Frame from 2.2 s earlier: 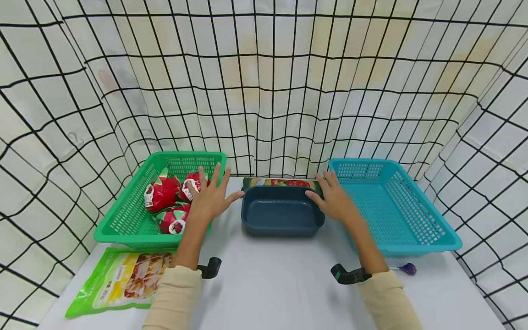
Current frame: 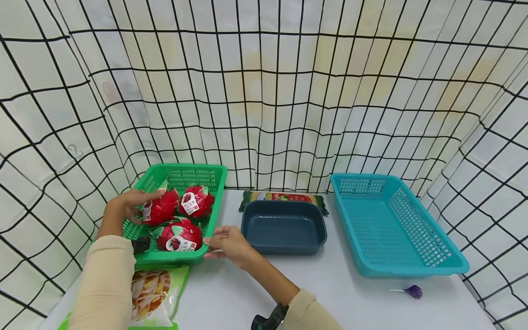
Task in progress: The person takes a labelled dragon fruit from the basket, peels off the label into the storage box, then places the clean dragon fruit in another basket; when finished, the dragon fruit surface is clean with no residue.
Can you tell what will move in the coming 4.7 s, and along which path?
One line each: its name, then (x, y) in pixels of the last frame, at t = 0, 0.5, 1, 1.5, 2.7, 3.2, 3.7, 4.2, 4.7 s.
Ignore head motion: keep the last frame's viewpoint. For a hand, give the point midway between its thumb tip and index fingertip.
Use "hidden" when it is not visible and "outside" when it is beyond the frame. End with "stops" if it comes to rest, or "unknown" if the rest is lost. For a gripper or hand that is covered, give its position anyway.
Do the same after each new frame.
red dragon fruit: (161, 207) (162, 209) (163, 209) (162, 209) (171, 186) (198, 188) (227, 218) (253, 271) (263, 285)
white and red fruit label: (147, 211) (151, 215) (153, 215) (151, 216) (159, 197) (184, 199) (215, 235) (242, 290) (257, 304)
left hand: (145, 193) (151, 201) (154, 198) (151, 200) (152, 176) (177, 175) (205, 207) (229, 258) (241, 276)
right hand: (197, 236) (197, 235) (197, 235) (197, 235) (198, 233) (216, 226) (249, 223) (272, 228) (271, 241)

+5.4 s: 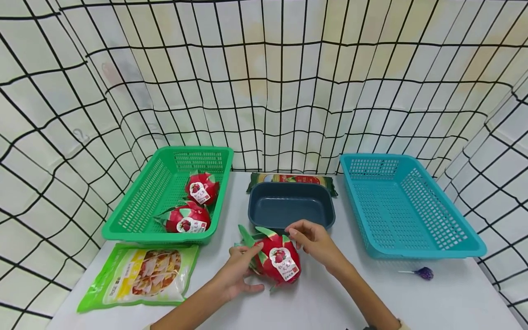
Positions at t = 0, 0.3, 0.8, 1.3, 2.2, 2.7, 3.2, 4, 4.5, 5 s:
white and red fruit label: (284, 263) (287, 258) (287, 259) (288, 259) (289, 260) (290, 261) (295, 247) (280, 203) (271, 210) (267, 211)
left hand: (244, 244) (244, 237) (257, 239) (258, 239) (259, 239) (259, 241) (259, 240) (259, 241) stops
right hand: (278, 231) (276, 236) (274, 243) (274, 244) (275, 244) (279, 248) (280, 233) (270, 196) (261, 204) (258, 206)

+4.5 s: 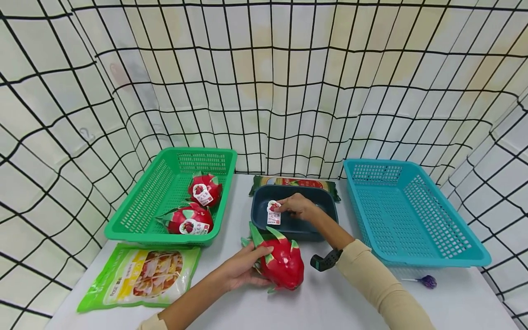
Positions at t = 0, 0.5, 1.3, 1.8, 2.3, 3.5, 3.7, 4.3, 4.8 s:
right hand: (264, 206) (260, 209) (262, 211) (263, 211) (263, 210) (314, 185) (351, 182) (456, 212) (457, 222)

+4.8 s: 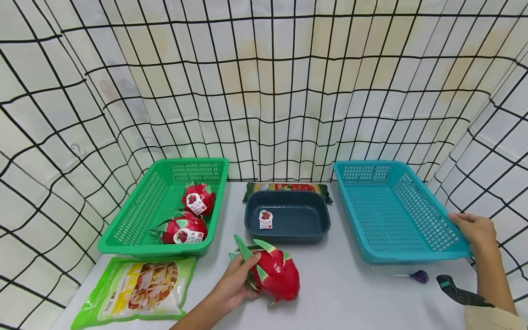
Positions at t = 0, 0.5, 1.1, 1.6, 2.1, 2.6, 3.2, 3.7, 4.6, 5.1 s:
red dragon fruit: (276, 273) (271, 285) (307, 267) (340, 234) (377, 218) (388, 213) (393, 228) (397, 231) (399, 237) (399, 237)
left hand: (249, 249) (249, 256) (285, 232) (318, 207) (355, 199) (374, 195) (387, 217) (394, 228) stops

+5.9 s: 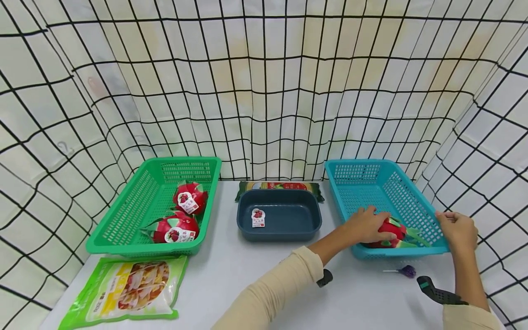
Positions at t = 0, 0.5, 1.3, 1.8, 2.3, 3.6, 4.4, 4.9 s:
left hand: (380, 224) (363, 216) (315, 209) (258, 181) (188, 164) (174, 190) (180, 193) (176, 184)
right hand: (430, 215) (431, 215) (419, 199) (346, 179) (262, 194) (192, 227) stops

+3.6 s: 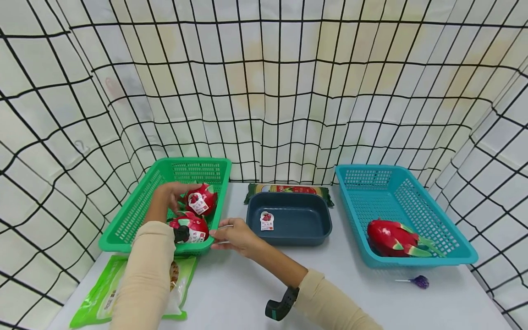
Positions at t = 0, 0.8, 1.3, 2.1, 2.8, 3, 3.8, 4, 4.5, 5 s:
red dragon fruit: (201, 200) (201, 198) (198, 191) (198, 179) (217, 183) (227, 191) (257, 254) (259, 263) (262, 263) (267, 262)
left hand: (186, 190) (191, 193) (187, 184) (189, 171) (201, 170) (211, 178) (241, 235) (242, 247) (246, 243) (248, 243)
right hand: (203, 227) (203, 229) (203, 228) (203, 229) (230, 217) (247, 214) (271, 232) (265, 245) (264, 255) (266, 257)

